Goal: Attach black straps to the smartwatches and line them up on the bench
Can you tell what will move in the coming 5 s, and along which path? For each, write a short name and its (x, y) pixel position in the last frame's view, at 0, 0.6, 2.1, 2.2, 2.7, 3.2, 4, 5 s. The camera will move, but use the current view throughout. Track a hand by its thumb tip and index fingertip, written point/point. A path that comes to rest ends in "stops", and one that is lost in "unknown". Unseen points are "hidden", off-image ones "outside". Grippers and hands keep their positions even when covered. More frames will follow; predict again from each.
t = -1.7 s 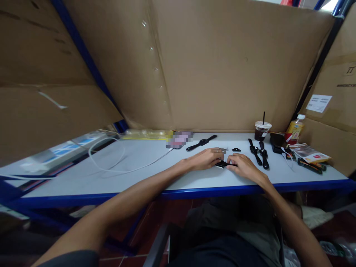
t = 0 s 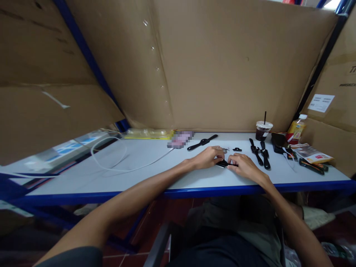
left hand: (223, 158)/(224, 161) (222, 158)/(223, 161) (221, 159)/(224, 162) (220, 159)/(226, 162) (218, 158)/(225, 161) (220, 159)/(229, 159) (223, 157)/(228, 155) (223, 157)/(229, 155)

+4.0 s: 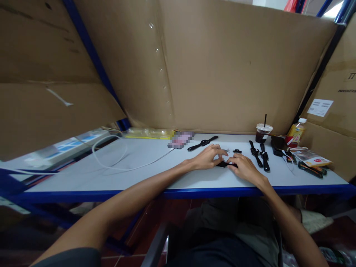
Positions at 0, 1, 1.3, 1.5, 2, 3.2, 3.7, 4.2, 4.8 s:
left hand: (223, 158)/(228, 157) (223, 158)/(229, 157) (221, 156)/(228, 155) (220, 156)/(227, 154) (221, 156)/(228, 155) (221, 164)/(225, 160) (221, 164)/(223, 160) (221, 164)/(218, 164) (221, 159)/(223, 157)
right hand: (229, 166)/(227, 166) (229, 166)/(227, 166) (229, 166)/(227, 166) (229, 166)/(227, 166) (229, 166)/(227, 166) (234, 164)/(227, 158) (234, 164)/(229, 158) (234, 164)/(230, 161) (234, 164)/(231, 163)

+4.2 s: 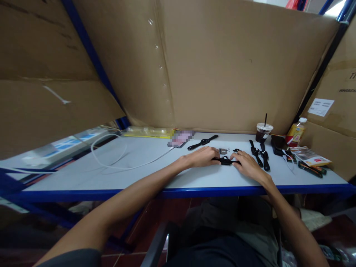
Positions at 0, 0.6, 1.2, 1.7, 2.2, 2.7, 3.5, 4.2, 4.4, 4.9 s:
left hand: (221, 163)/(218, 164) (221, 158)/(223, 156) (224, 161)/(222, 158) (219, 160)/(227, 161) (216, 154)/(224, 153) (217, 158)/(227, 160) (213, 154)/(225, 154) (215, 154)/(225, 152) (216, 155)/(227, 153) (216, 157)/(229, 156)

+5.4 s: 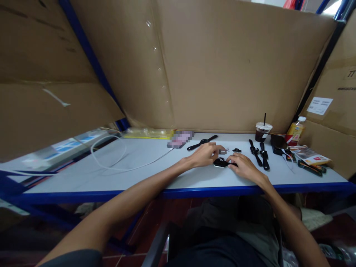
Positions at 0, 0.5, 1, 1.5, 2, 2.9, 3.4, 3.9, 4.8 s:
left hand: (215, 155)/(226, 151) (216, 157)/(228, 154) (217, 157)/(229, 154) (220, 162)/(217, 159) (219, 162)/(216, 161) (216, 163)/(216, 161) (220, 157)/(225, 156) (221, 158)/(225, 159) (222, 156)/(221, 161)

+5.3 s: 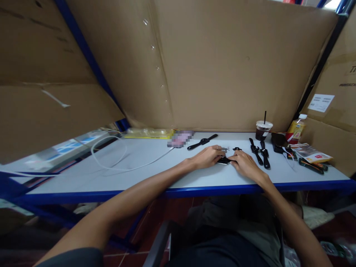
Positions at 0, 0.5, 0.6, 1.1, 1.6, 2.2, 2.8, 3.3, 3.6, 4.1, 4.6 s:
black smartwatch with strap: (224, 160) (223, 159) (223, 159) (223, 159) (223, 160) (245, 164) (246, 149) stops
black smartwatch with strap: (204, 141) (204, 141) (204, 141) (204, 141) (204, 141) (204, 141) (205, 140) (206, 146) (215, 154) (229, 163) (225, 162)
left hand: (221, 156)/(226, 158) (219, 156)/(225, 158) (219, 155)/(225, 158) (219, 155)/(225, 158) (220, 155)/(226, 156) (216, 148)/(221, 149) (202, 144)/(202, 142) (207, 147)/(205, 150) (215, 149)/(215, 152) (218, 157)/(226, 157) (219, 165)/(211, 166)
right hand: (232, 162)/(226, 159) (232, 162)/(227, 160) (232, 162)/(227, 161) (233, 162)/(227, 161) (233, 162)/(228, 161) (263, 169)/(256, 168) (252, 154)/(251, 155) (243, 153)/(239, 151) (240, 153)/(238, 151) (229, 168)/(236, 167) (236, 159)/(235, 155)

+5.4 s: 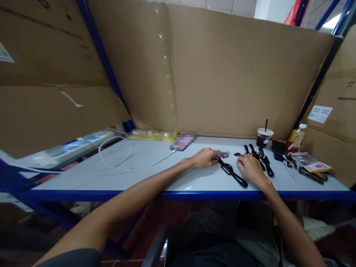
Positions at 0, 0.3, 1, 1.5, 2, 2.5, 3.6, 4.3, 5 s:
small grey square plate: (225, 155) (225, 155) (224, 155) (216, 156) (213, 157) (221, 163) stops
left hand: (216, 161)/(220, 159) (216, 160)/(221, 158) (218, 157)/(225, 157) (211, 157)/(220, 156) (212, 158)/(213, 154) (222, 159)/(221, 161) (221, 164)/(219, 165) (218, 155)/(220, 156) (234, 155)/(235, 153)
right hand: (238, 162)/(238, 163) (239, 160)/(239, 163) (237, 176)/(238, 175) (235, 169)/(231, 168) (233, 169)/(229, 168) (233, 168)/(229, 168) (234, 168)/(229, 168) (245, 154)/(241, 154) (244, 155)/(241, 156)

